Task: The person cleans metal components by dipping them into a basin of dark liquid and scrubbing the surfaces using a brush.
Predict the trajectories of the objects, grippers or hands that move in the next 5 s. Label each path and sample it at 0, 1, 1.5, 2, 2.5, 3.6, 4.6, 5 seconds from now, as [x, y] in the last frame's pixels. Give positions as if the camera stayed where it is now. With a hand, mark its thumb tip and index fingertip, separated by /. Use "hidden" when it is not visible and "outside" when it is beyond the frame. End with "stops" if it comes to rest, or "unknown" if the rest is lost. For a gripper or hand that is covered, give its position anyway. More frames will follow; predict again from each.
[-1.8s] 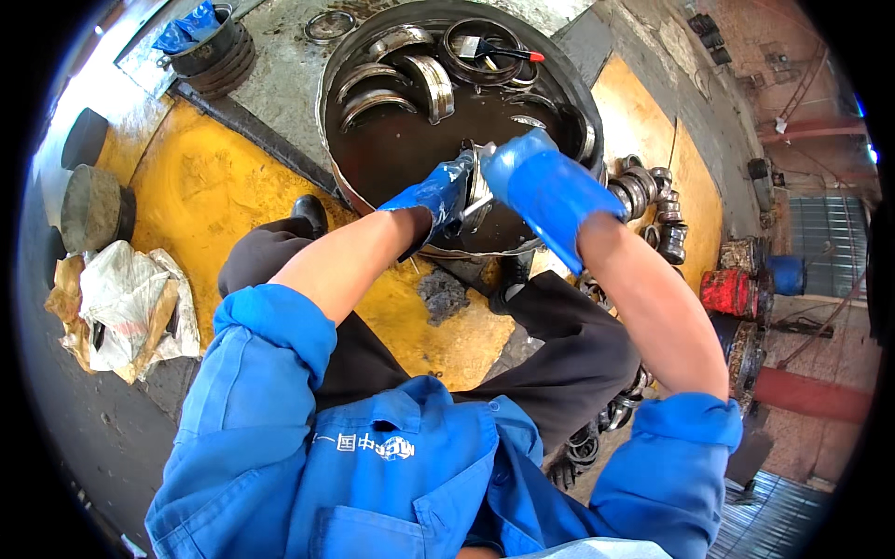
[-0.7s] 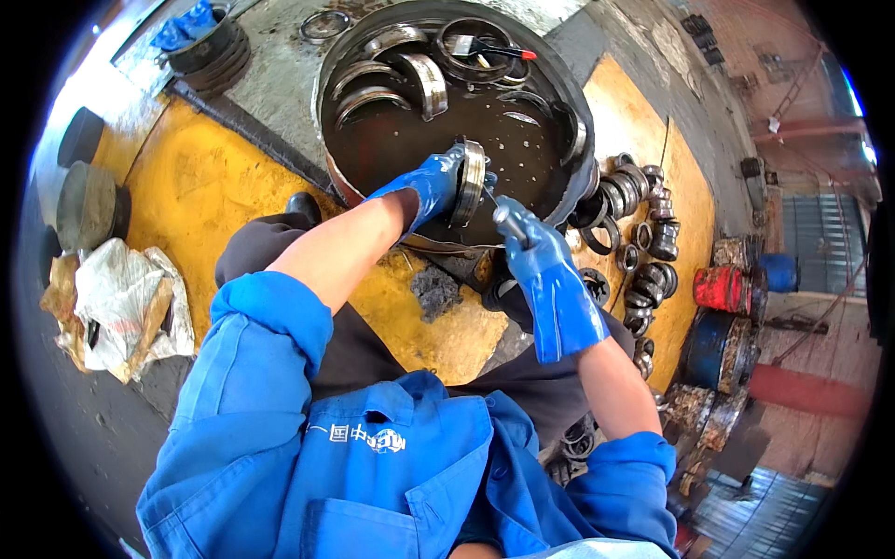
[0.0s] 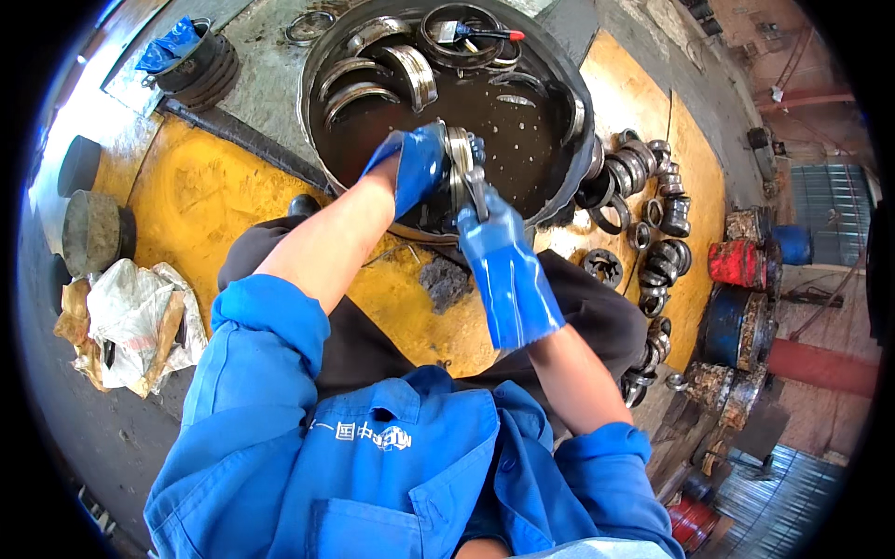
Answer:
shiny grooved steel bearing ring: [460, 170] [439, 164] [433, 170] [420, 171] [427, 180] [448, 125] [467, 149] [454, 121]
flat metal scraper blade and long bolt: [475, 196] [452, 220] [437, 224] [541, 165] [528, 152] [553, 146] [538, 147] [567, 128]
left hand: [448, 123]/[477, 142] [412, 165]/[399, 145] [415, 127]/[446, 136] [392, 121]/[423, 125] [400, 131]/[429, 138] [407, 96]/[424, 94] [432, 150]/[442, 157] [441, 154]/[454, 157]
right hand: [463, 202]/[461, 175] [459, 234]/[458, 194] [452, 246]/[449, 217] [531, 173]/[521, 163] [522, 153]/[513, 147] [543, 130]/[529, 130] [524, 141]/[517, 138] [557, 139]/[552, 121]

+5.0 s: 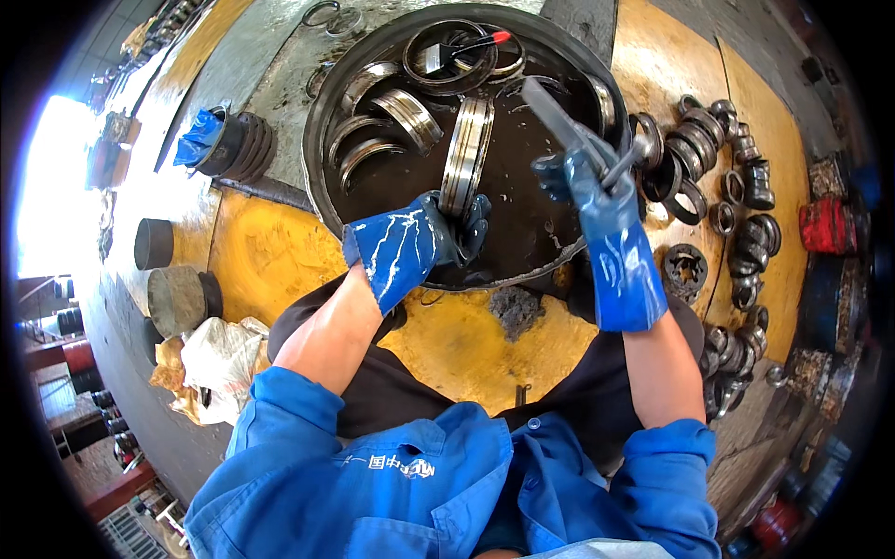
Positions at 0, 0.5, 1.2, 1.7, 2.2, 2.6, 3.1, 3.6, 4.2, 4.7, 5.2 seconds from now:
shiny grooved steel bearing ring: [467, 157] [459, 149] [460, 154] [404, 139] [411, 137] [436, 153] [426, 146] [430, 162] [443, 171] [449, 188] [449, 188]
flat metal scraper blade and long bolt: [580, 140] [496, 227] [561, 167] [501, 215] [530, 179] [543, 161] [549, 166] [549, 160] [558, 162] [540, 168] [538, 169]
left hand: [463, 196]/[476, 196] [460, 217]/[481, 211] [444, 188]/[461, 176] [419, 172]/[436, 162] [410, 167]/[409, 146] [402, 155]/[400, 133] [377, 150]/[372, 127] [387, 167]/[384, 137] [402, 175]/[396, 140] [409, 183]/[408, 154] [417, 188]/[415, 155]
right hand: [569, 159]/[563, 134] [513, 246]/[485, 203] [554, 190]/[548, 151] [510, 248]/[502, 195] [524, 201]/[517, 162] [540, 178]/[528, 153] [543, 180]/[530, 163] [543, 169]/[525, 168] [549, 169]/[531, 174] [525, 171]/[515, 179] [518, 173]/[508, 182]

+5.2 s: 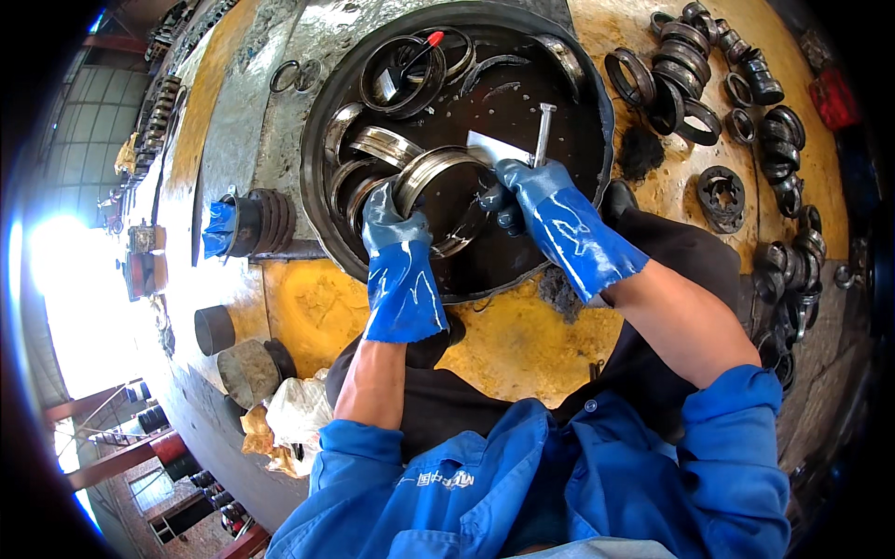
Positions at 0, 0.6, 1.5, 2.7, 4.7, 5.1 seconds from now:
shiny grooved steel bearing ring: [446, 201] [458, 209] [452, 204] [457, 201] [454, 201] [473, 201]
flat metal scraper blade and long bolt: [515, 154] [519, 143] [505, 157] [511, 154] [527, 161] [522, 135]
left hand: [416, 212]/[403, 183] [422, 214]/[411, 183] [433, 212]/[415, 184] [426, 211]/[407, 182] [436, 193]/[453, 190] [455, 188]/[475, 195]
right hand: [496, 165]/[492, 177] [506, 150]/[498, 160] [492, 171]/[489, 179] [491, 168]/[491, 184] [525, 185]/[536, 176] [520, 151]/[523, 138]

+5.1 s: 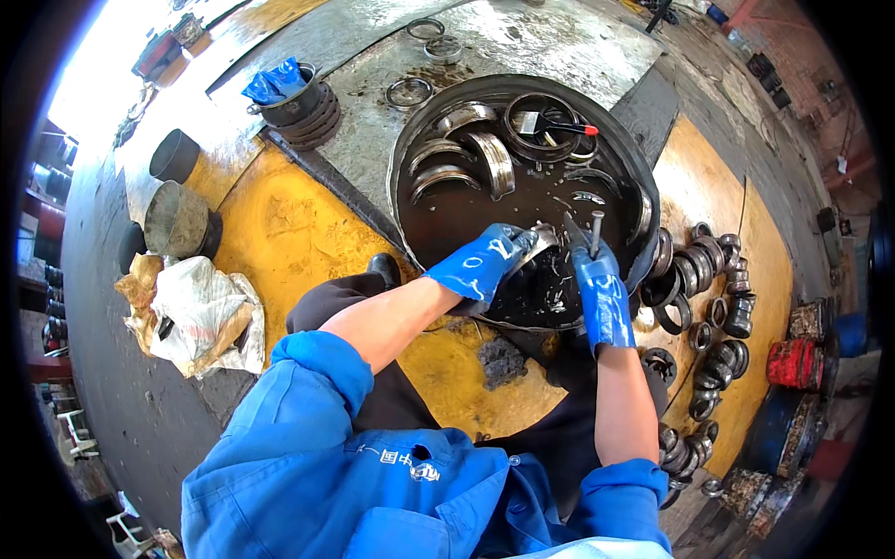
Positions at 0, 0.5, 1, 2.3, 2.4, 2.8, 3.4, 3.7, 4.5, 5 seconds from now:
shiny grooved steel bearing ring: [533, 250] [538, 190] [548, 201] [545, 231] [543, 229] [541, 208] [540, 209] [536, 218] [481, 238] [463, 225]
flat metal scraper blade and long bolt: [585, 235] [606, 229] [591, 219] [596, 223] [597, 219] [582, 233] [607, 232] [590, 226] [679, 274] [603, 257]
left hand: [533, 232]/[534, 247] [483, 152]/[506, 168] [491, 163]/[510, 171] [508, 233]/[516, 242] [505, 234]/[516, 241] [518, 245]/[534, 244] [506, 200]/[507, 192] [503, 199]/[510, 183] [466, 221]/[483, 187] [442, 225]/[458, 193]
right hand: [577, 244]/[581, 237] [609, 235]/[607, 230] [605, 225]/[589, 226] [602, 222]/[591, 217] [600, 221]/[591, 214] [571, 226]/[573, 210] [605, 219]/[593, 215] [603, 219]/[583, 223] [681, 266]/[673, 269] [619, 252]/[608, 253]

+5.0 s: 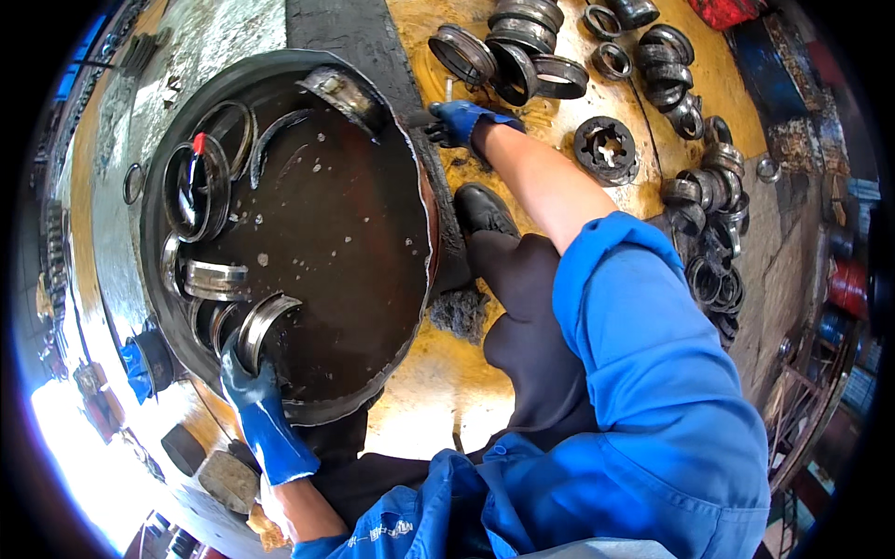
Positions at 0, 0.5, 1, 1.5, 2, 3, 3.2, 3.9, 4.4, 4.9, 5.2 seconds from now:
shiny grooved steel bearing ring: [270, 335] [282, 326] [289, 308] [290, 314] [289, 298] [282, 267] [281, 265] [284, 268] [303, 277] [280, 298] [286, 290]
paintbrush with red-tipped black handle: [192, 173] [192, 173] [192, 173] [199, 178] [310, 265] [309, 211] [302, 210] [275, 351] [329, 218] [272, 349] [273, 291]
left hand: [262, 361]/[235, 330] [278, 348]/[247, 320] [292, 327]/[268, 309] [299, 337]/[276, 316] [284, 317]/[258, 299] [281, 296]/[250, 274] [273, 295]/[240, 272] [268, 329]/[278, 305] [302, 309]/[271, 286] stops
right hand: [427, 107]/[420, 118] [471, 80]/[463, 93] [270, 86]/[276, 56] [216, 147]/[216, 136] [353, 260]/[355, 257] [317, 253]/[321, 240] [298, 249]/[303, 246] [290, 376]/[269, 364] [319, 231]/[332, 226] [276, 343]/[250, 342] [277, 300]/[260, 289]

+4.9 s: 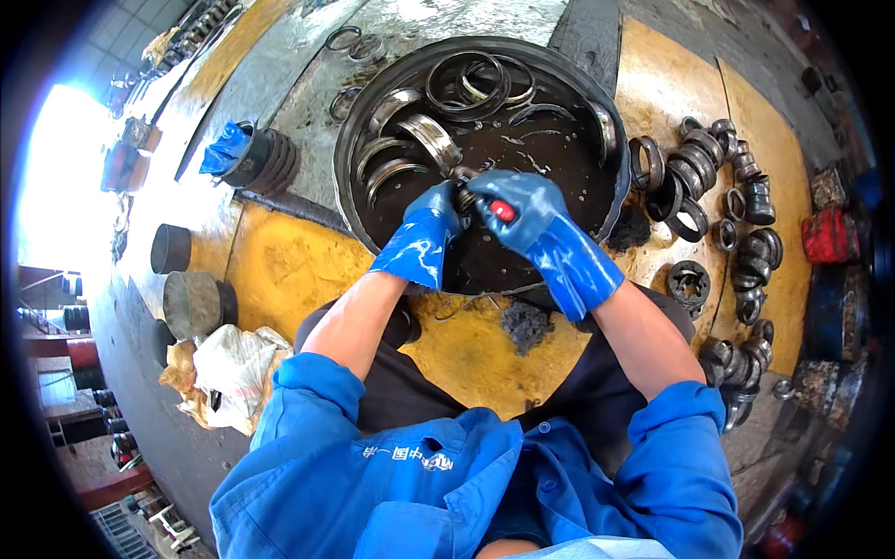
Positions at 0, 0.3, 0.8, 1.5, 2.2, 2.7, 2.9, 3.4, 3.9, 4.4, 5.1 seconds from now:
shiny grooved steel bearing ring: [463, 196] [476, 194] [466, 190] [452, 190] [465, 190] [457, 202] [455, 199] [447, 194] [448, 190] [470, 184] [443, 134]
paintbrush with red-tipped black handle: [485, 203] [508, 179] [496, 174] [519, 169] [450, 220] [442, 275] [451, 257] [473, 254] [496, 207] [506, 191] [563, 140]
left hand: [468, 214]/[459, 191] [472, 211]/[462, 187] [464, 211]/[451, 187] [446, 205]/[440, 191] [422, 182]/[427, 170] [423, 181]/[433, 178] [424, 178]/[441, 180] [449, 199]/[443, 192] [445, 200]/[437, 189] [461, 196]/[451, 182] [407, 139]/[419, 130]
right hand: [491, 202]/[480, 184] [504, 185]/[500, 170] [493, 182]/[488, 167] [515, 172]/[522, 176] [466, 245]/[446, 225] [459, 288]/[442, 273] [463, 271]/[444, 257] [497, 266]/[476, 260] [516, 229]/[493, 218] [495, 196]/[503, 194] [566, 142]/[559, 136]

